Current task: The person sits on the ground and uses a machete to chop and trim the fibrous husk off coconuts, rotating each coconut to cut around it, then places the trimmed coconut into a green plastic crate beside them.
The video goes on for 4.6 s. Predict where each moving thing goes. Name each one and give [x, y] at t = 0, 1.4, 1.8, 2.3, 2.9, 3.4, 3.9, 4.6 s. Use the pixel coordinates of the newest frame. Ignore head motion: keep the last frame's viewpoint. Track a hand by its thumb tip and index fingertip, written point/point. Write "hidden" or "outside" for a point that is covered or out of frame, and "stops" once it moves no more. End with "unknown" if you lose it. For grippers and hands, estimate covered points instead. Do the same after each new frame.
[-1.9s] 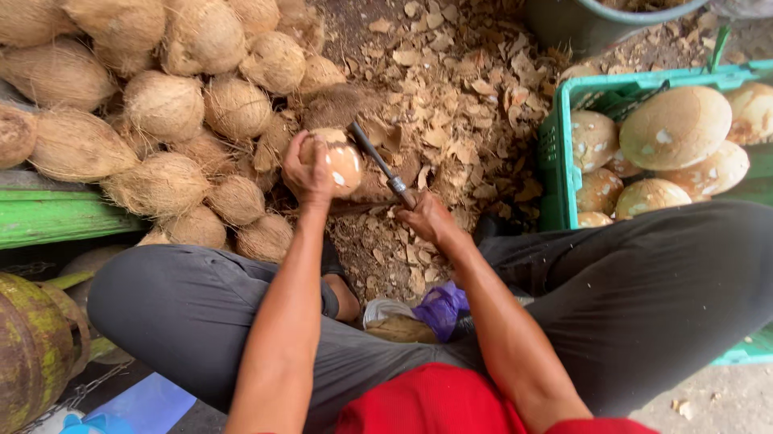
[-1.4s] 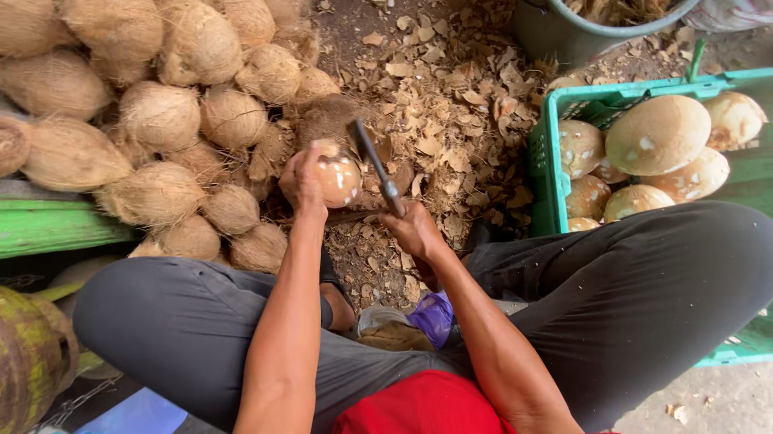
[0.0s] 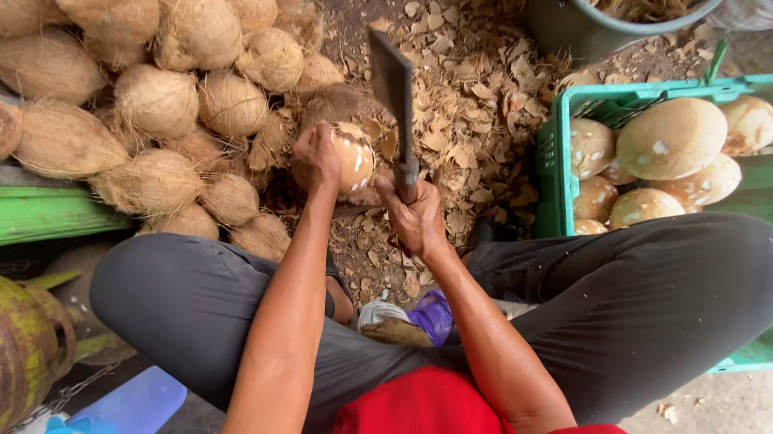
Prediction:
partly shelled coconut: [342, 160] [341, 160] [338, 167] [328, 168] [337, 161] [333, 166] [340, 162] [331, 170]
machete with wooden handle: [403, 151] [393, 167] [387, 183] [382, 173] [393, 178] [382, 174] [409, 149] [377, 194]
left hand: [319, 123]/[329, 143] [324, 121]/[326, 138] [321, 122]/[323, 140] [309, 125]/[310, 146] [319, 134]/[315, 139] [320, 133]/[321, 144] [324, 135]/[315, 134] [315, 138]/[311, 143]
right hand: [381, 192]/[394, 213] [381, 196]/[394, 214] [383, 209]/[391, 222] [375, 202]/[381, 213] [393, 208]/[393, 213] [380, 205]/[381, 216] [383, 189]/[390, 206] [373, 222]/[376, 227]

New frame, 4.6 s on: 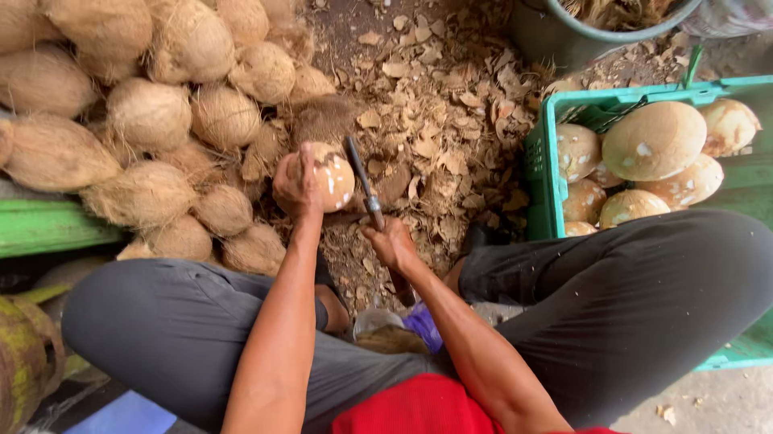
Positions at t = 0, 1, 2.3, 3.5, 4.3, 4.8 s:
machete with wooden handle: [371, 200] [378, 179] [382, 193] [397, 167] [378, 180] [383, 180]
left hand: [308, 146]/[303, 151] [317, 141]/[304, 156] [308, 142]/[300, 157] [321, 133]/[313, 145] [325, 138]/[319, 144] [319, 135]/[315, 146]
right hand: [366, 228]/[370, 233] [373, 212]/[384, 223] [371, 213]/[381, 229] [383, 195]/[395, 207] [369, 204]/[385, 223] [376, 206]/[377, 213]

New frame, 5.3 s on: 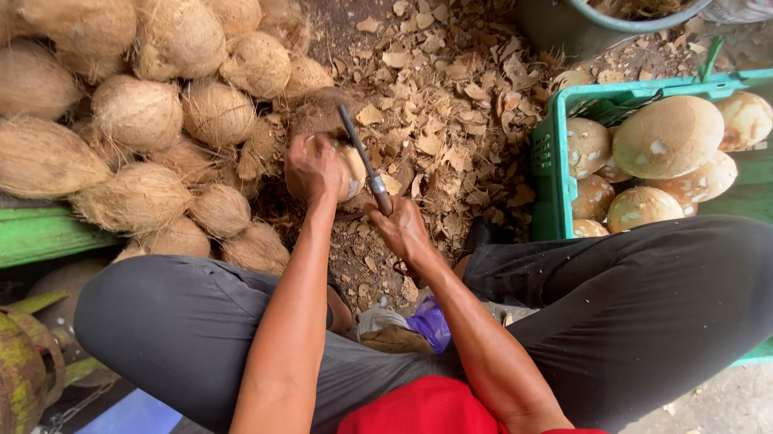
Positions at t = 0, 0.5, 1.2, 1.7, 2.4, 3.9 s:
left hand: [321, 135]/[314, 139] [319, 133]/[317, 141] [315, 129]/[314, 136] [323, 131]/[322, 137] [340, 134]/[310, 133] [332, 135]/[315, 128]

